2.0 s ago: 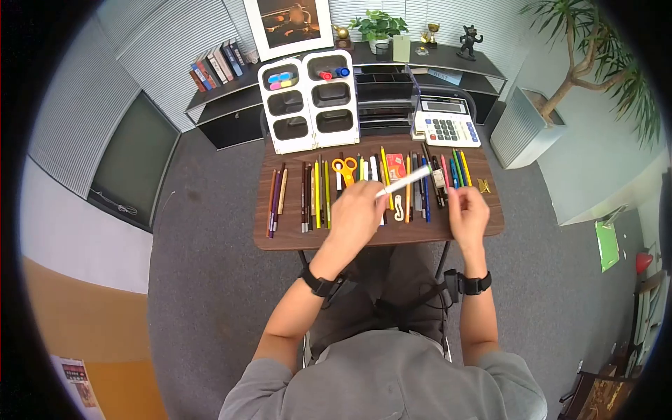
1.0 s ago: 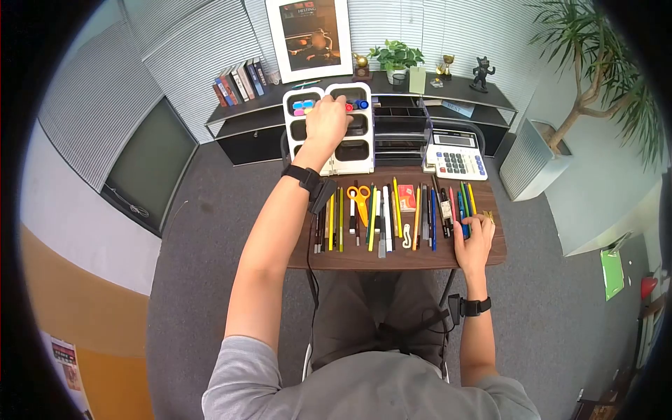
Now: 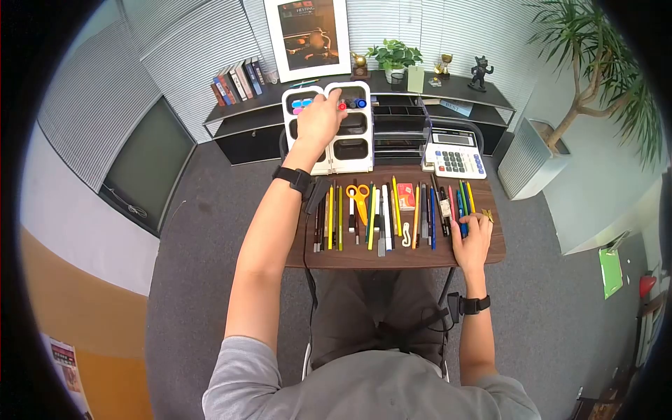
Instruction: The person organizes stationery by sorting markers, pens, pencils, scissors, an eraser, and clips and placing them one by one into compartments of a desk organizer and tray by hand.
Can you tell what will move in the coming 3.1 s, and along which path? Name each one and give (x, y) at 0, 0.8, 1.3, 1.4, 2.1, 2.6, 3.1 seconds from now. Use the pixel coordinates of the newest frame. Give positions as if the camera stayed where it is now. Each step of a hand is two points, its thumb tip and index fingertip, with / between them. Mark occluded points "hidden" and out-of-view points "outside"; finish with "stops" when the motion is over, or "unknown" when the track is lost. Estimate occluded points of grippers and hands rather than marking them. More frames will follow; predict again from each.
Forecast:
white marker with blue end: (386, 216) (386, 216) (383, 213) (382, 213) (309, 131) (333, 110) hidden
left hand: (343, 110)/(339, 94) (388, 236)/(375, 230) (397, 243)/(382, 243) (395, 241)/(381, 243) (306, 152)/(296, 144) (334, 115)/(330, 108) (338, 112)/(333, 110)

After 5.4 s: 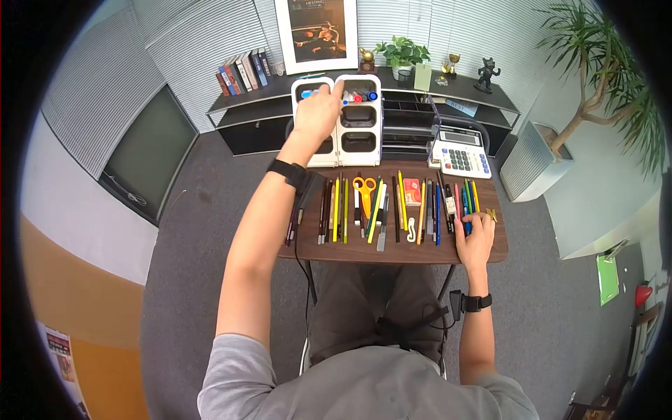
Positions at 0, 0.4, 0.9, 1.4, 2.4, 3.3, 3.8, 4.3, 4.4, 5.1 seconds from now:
white pen with black grip: (357, 208) (357, 208) (357, 208) (357, 208) (356, 207) (303, 126) (316, 125) (316, 125) (316, 125) hidden
white pen with black grip: (381, 204) (381, 204) (381, 204) (381, 204) (381, 204) (381, 204) (381, 204) (382, 204) (383, 203) (311, 137)
left hand: (338, 110)/(338, 84) (333, 192)/(328, 178) (323, 249)/(316, 245) (300, 236)/(293, 234) (362, 220)/(349, 223) (301, 131)/(290, 138) (322, 141)/(307, 140) (382, 223)/(371, 222) (383, 223)/(371, 222) (307, 155)/(298, 158)

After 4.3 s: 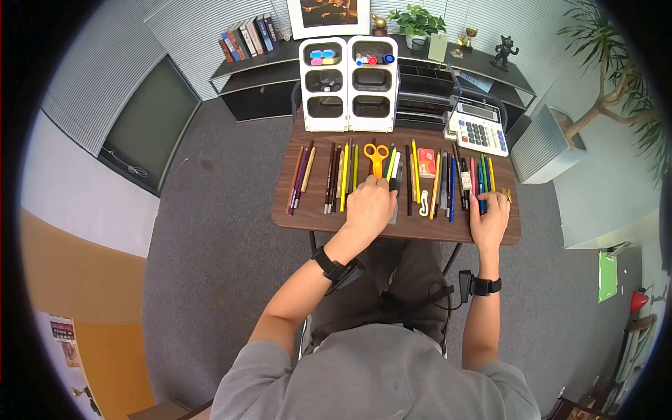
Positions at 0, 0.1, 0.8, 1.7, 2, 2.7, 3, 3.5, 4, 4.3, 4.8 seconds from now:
white pen with black grip: (395, 173) (396, 173) (320, 99) hidden hidden (312, 88) (312, 88) (312, 88) (312, 88) (312, 88) hidden
tan pen: (308, 169) (308, 169) (308, 169) (308, 169) (308, 169) (308, 169) (308, 169) (308, 169) (313, 162) (320, 100) hidden
left hand: (394, 194)/(383, 192) (395, 194)/(383, 192) (316, 117)/(305, 120) (335, 88)/(323, 84) (328, 89)/(323, 92) (302, 114)/(293, 110) (302, 182)/(293, 181) (310, 184)/(299, 184) (313, 177)/(304, 181) (318, 114)/(308, 118) (331, 92)/(315, 89)

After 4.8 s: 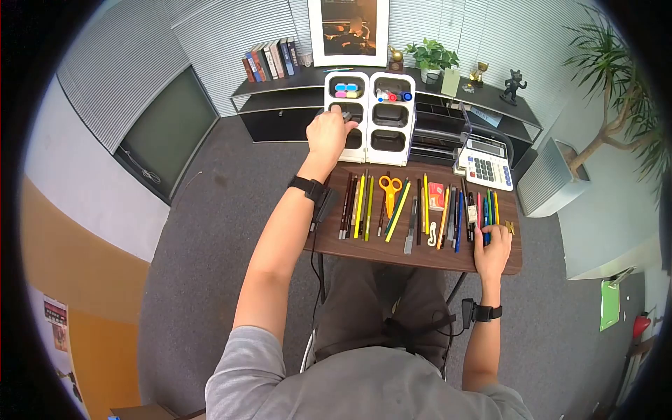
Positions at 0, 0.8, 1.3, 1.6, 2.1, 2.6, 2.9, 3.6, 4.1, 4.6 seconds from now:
tan pen: (355, 204) (355, 204) (358, 200) (358, 200) (346, 131) hidden hidden hidden hidden hidden
tan pen: (423, 210) (423, 210) (423, 210) (423, 210) (423, 210) (423, 210) (423, 210) (420, 203) (411, 203) (351, 131)
left hand: (352, 124)/(337, 120) (361, 221)/(348, 220) (362, 220)/(348, 222) (358, 217)/(345, 219) (342, 146)/(332, 150) (353, 123)/(340, 120) (378, 142)/(366, 132) (420, 222)/(410, 218) (404, 206)/(396, 212) (346, 138)/(339, 139)

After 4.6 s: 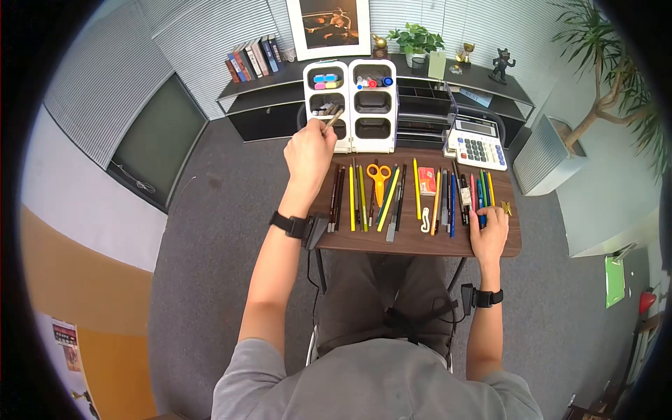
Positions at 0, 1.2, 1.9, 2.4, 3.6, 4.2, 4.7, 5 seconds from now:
translucent gray pen: (395, 215) (395, 215) (395, 215) (395, 215) (396, 213) (372, 144) (374, 119) (375, 107)
translucent gray pen: (444, 198) (444, 198) (444, 198) (444, 198) (444, 198) (444, 197) (444, 194) (440, 185)
left hand: (328, 129)/(320, 131) (326, 129)/(306, 112) (307, 226)/(299, 221) (315, 230)/(299, 219) (392, 237)/(379, 236) (365, 166)/(355, 166) (359, 116)/(358, 113) (369, 126)/(363, 111)
right hand: (473, 213)/(481, 213) (474, 213)/(481, 213) (473, 212)/(481, 212) (472, 213)/(480, 212) (445, 220)/(454, 213) (441, 216)/(451, 218) (449, 213)/(457, 219) (451, 208)/(455, 214)

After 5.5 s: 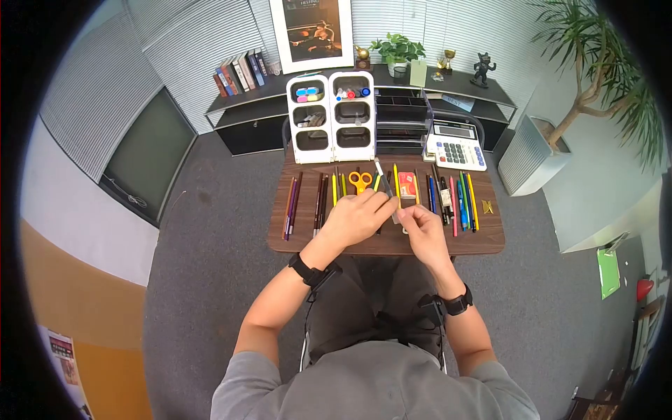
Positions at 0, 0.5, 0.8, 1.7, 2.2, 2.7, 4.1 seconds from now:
translucent gray pen: (386, 188) (348, 122) (356, 118) hidden hidden hidden hidden
blue pen: (462, 206) (462, 206) (462, 206) (462, 206) (462, 199) (409, 211) (353, 120)
left hand: (383, 210)/(392, 199) (347, 132)/(345, 125) (355, 131)/(354, 120) (371, 212)/(368, 198) (380, 247)/(376, 238) (405, 246)/(409, 232) (351, 129)/(347, 126)
right hand: (399, 212)/(398, 219) (443, 213)/(452, 210) (442, 214)/(453, 207) (468, 212)/(474, 216) (463, 212)/(471, 220) (415, 221)/(411, 231) (460, 206)/(466, 214)

